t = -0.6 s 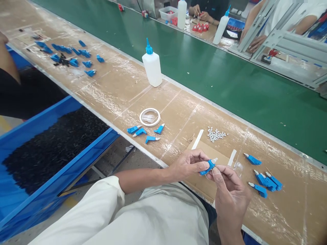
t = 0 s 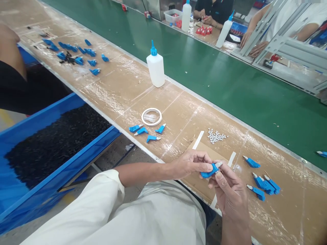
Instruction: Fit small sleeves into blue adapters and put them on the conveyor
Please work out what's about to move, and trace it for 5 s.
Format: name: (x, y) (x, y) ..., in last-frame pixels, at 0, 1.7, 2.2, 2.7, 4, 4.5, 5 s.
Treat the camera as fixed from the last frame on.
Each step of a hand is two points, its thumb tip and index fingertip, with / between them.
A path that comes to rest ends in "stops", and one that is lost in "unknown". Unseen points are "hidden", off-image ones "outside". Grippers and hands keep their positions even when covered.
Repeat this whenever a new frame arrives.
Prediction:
blue adapter: (209, 171) (223, 93) stops
blue adapter: (322, 154) (322, 154) (316, 145) (320, 143) (232, 174) (212, 184) (195, 171)
left hand: (215, 168)/(209, 169) (245, 124)/(243, 123) (305, 147)/(299, 139) (298, 139)/(294, 138) (225, 178)/(226, 161) (220, 175)/(218, 177) (199, 171)/(204, 168)
right hand: (216, 173)/(212, 162) (261, 211)/(251, 202) unknown

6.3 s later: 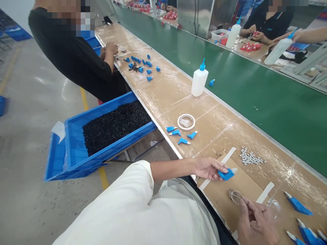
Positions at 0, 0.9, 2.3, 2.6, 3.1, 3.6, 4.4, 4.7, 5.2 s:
blue adapter: (227, 174) (238, 187) (239, 196) (235, 192) (228, 183) (229, 175) (231, 175) (240, 182) (242, 190)
thin applicator stick: (238, 197) (249, 209) (257, 207) (264, 215) (270, 218) hidden hidden hidden hidden
small grey sleeve: hidden hidden hidden hidden hidden hidden (276, 170) (274, 202) (268, 214)
left hand: (228, 175)/(228, 173) (241, 186)/(236, 184) (245, 195)/(235, 192) (239, 189)/(235, 190) (232, 181)/(230, 181) (233, 172)/(230, 173) (234, 171)/(230, 171) (244, 179)/(238, 179) (248, 187)/(241, 186)
right hand: (240, 200)/(239, 198) (264, 217)/(259, 214) (261, 216)/(260, 216) (275, 225)/(273, 222) (268, 219)/(264, 209) (273, 173)/(265, 171) (272, 171)/(271, 176) (277, 202)/(272, 204) (271, 214)/(266, 214)

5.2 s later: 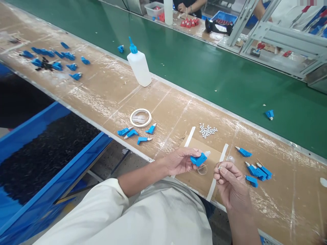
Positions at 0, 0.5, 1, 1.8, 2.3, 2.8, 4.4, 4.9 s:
blue adapter: (199, 159) (194, 157) (193, 157) (194, 159) (194, 161) (194, 160) (207, 84) (196, 77)
blue adapter: (270, 114) (270, 114) (270, 114) (270, 114) (270, 114) (270, 114) (270, 114) (276, 124)
small grey sleeve: (219, 169) (223, 164) (220, 166) (220, 166) (210, 165) (206, 163) hidden hidden
left hand: (202, 155)/(199, 157) (199, 154)/(196, 153) (198, 153)/(195, 154) (201, 154)/(196, 155) (203, 157)/(202, 160) (204, 157)/(203, 160) (206, 90)/(205, 92) (229, 90)/(221, 87)
right hand: (220, 168)/(219, 169) (225, 165)/(224, 164) (222, 167)/(220, 164) (221, 166)/(219, 165) (211, 165)/(210, 166) (207, 164)/(206, 165) (252, 208)/(238, 193) unknown

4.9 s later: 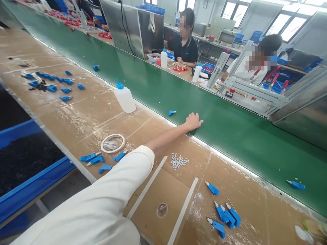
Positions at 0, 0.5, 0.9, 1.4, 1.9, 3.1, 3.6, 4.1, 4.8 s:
blue adapter: (184, 159) (197, 176) hidden hidden (123, 210) (131, 187) (113, 201) (104, 201) (96, 201)
thin applicator stick: hidden hidden hidden hidden hidden (159, 210) (174, 210) (163, 208) (159, 209)
left hand: (202, 122)/(197, 118) (205, 174)/(211, 172) (189, 243)/(198, 214) (180, 202)/(179, 219) (171, 181)/(178, 182) (162, 179)/(162, 181) (158, 193)/(159, 198) (156, 196)/(157, 201) (156, 197)/(156, 202)

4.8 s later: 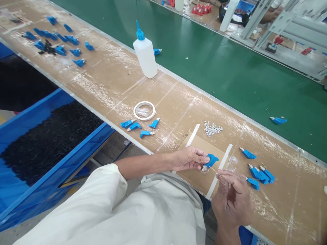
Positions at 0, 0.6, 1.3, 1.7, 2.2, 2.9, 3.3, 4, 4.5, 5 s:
blue adapter: (211, 161) (202, 153) (204, 153) (207, 161) (191, 179) (191, 147) (195, 159) (191, 152) (192, 150) (198, 151)
blue adapter: (279, 120) (279, 120) (279, 120) (279, 120) (279, 120) (251, 104) (257, 147) hidden hidden (251, 154)
thin applicator stick: (215, 170) (225, 175) hidden hidden hidden hidden hidden hidden hidden hidden
left hand: (213, 161)/(206, 164) (205, 160)/(209, 149) (206, 159)/(206, 146) (208, 170)/(208, 155) (191, 177)/(195, 172) (189, 147)/(194, 148) (196, 157)/(200, 158) (191, 151)/(193, 151) (192, 149)/(194, 150) (199, 150)/(201, 151)
right hand: (222, 177)/(221, 178) (223, 177)/(222, 176) (216, 172)/(219, 160) (209, 169)/(208, 160) (202, 191)/(203, 167) (245, 108)/(248, 106) (249, 148)/(248, 144) (227, 131)/(222, 133) (223, 129)/(222, 134) (226, 150)/(223, 153)

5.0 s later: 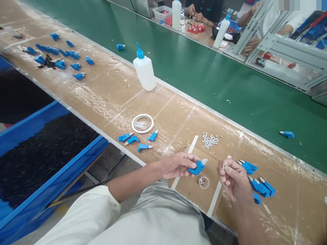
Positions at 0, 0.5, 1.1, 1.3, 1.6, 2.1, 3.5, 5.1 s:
blue adapter: (197, 167) (201, 173) (200, 173) (203, 175) (206, 180) (206, 179) (205, 181) (220, 112)
small grey sleeve: (224, 167) (223, 180) (230, 192) (231, 190) (222, 189) (214, 182) hidden hidden
left hand: (198, 167)/(200, 166) (201, 173)/(203, 171) (201, 173)/(203, 171) (204, 176)/(205, 172) (208, 179)/(208, 176) (210, 181)/(208, 177) (210, 182)/(207, 180) (219, 116)/(217, 116)
right hand: (225, 166)/(222, 168) (226, 180)/(224, 180) (231, 192)/(226, 188) (234, 192)/(229, 188) (223, 191)/(221, 185) (214, 183)/(212, 183) (210, 183)/(211, 177) (268, 228)/(257, 205)

